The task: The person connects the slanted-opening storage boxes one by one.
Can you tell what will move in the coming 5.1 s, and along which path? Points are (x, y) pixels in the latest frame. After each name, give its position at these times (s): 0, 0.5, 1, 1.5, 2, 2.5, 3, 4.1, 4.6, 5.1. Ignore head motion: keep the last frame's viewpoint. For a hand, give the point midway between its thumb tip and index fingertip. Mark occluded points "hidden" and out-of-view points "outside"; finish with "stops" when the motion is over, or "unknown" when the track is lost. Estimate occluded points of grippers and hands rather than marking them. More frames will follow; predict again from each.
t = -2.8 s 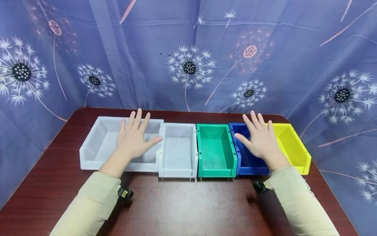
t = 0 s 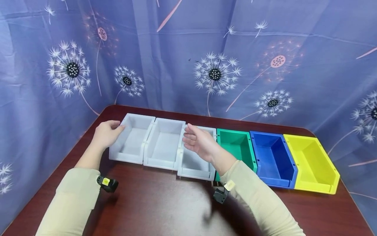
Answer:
white storage box: (133, 138) (132, 138) (123, 138) (123, 136) (123, 135) (125, 135) (126, 136) (127, 139) stops
white storage box: (164, 144) (164, 143) (156, 141) (156, 140) (157, 136) (162, 132) stops
left hand: (123, 123) (119, 127) (111, 127) (110, 125) (111, 125) (113, 126) (114, 126) (114, 131) stops
right hand: (188, 127) (182, 125) (175, 126) (173, 128) (175, 126) (179, 125) (179, 125) (173, 117) (172, 116) (155, 119)

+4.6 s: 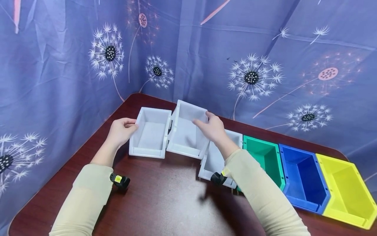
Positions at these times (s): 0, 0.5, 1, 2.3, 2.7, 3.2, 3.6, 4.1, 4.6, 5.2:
white storage box: (188, 129) (187, 128) (187, 128) hidden (185, 136) (185, 137) (184, 139) stops
right hand: (202, 115) (186, 116) (184, 115) unknown

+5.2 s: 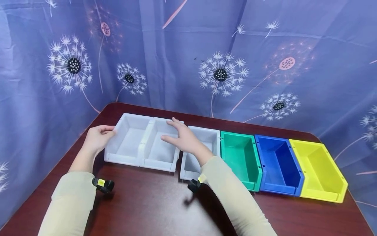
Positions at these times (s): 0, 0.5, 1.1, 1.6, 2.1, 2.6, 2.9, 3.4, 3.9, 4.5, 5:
white storage box: (201, 154) (201, 154) (203, 155) (197, 155) (192, 155) (189, 156) (188, 156) (189, 156) (194, 149) (198, 143) (197, 142)
left hand: (118, 129) (117, 130) (117, 131) (114, 131) (109, 131) (109, 131) (107, 131) stops
right hand: (166, 129) (191, 137) (214, 135) (217, 134) (212, 141) (208, 144) (208, 146) (205, 148) (211, 141) (216, 137) (214, 136)

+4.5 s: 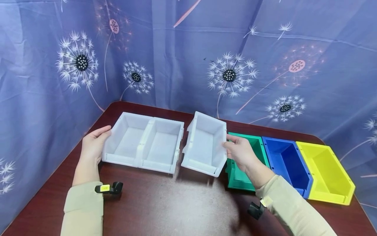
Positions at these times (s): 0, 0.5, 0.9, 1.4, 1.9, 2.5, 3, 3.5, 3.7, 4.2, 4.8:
right hand: (224, 138) (222, 137) (221, 137) (221, 137) (219, 133) (215, 126) (207, 126) (199, 128) (196, 128) (189, 126) (185, 127)

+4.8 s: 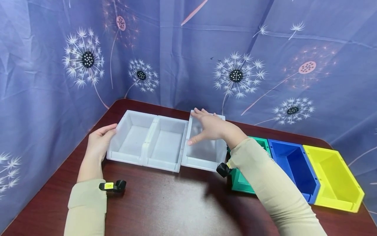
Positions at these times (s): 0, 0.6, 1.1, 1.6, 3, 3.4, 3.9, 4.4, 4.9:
white storage box: (205, 141) (204, 143) (204, 144) (204, 145) (202, 149) stops

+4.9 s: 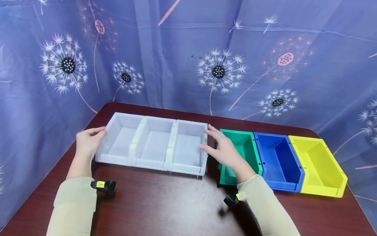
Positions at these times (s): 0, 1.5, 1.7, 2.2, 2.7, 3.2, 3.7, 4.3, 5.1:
green storage box: (240, 158) (240, 158) (235, 159) (232, 159) (232, 157) (233, 146) (230, 145) stops
right hand: (204, 138) (245, 137) (245, 137) (249, 143) (250, 143) (253, 134) (249, 132) (248, 131) (247, 129)

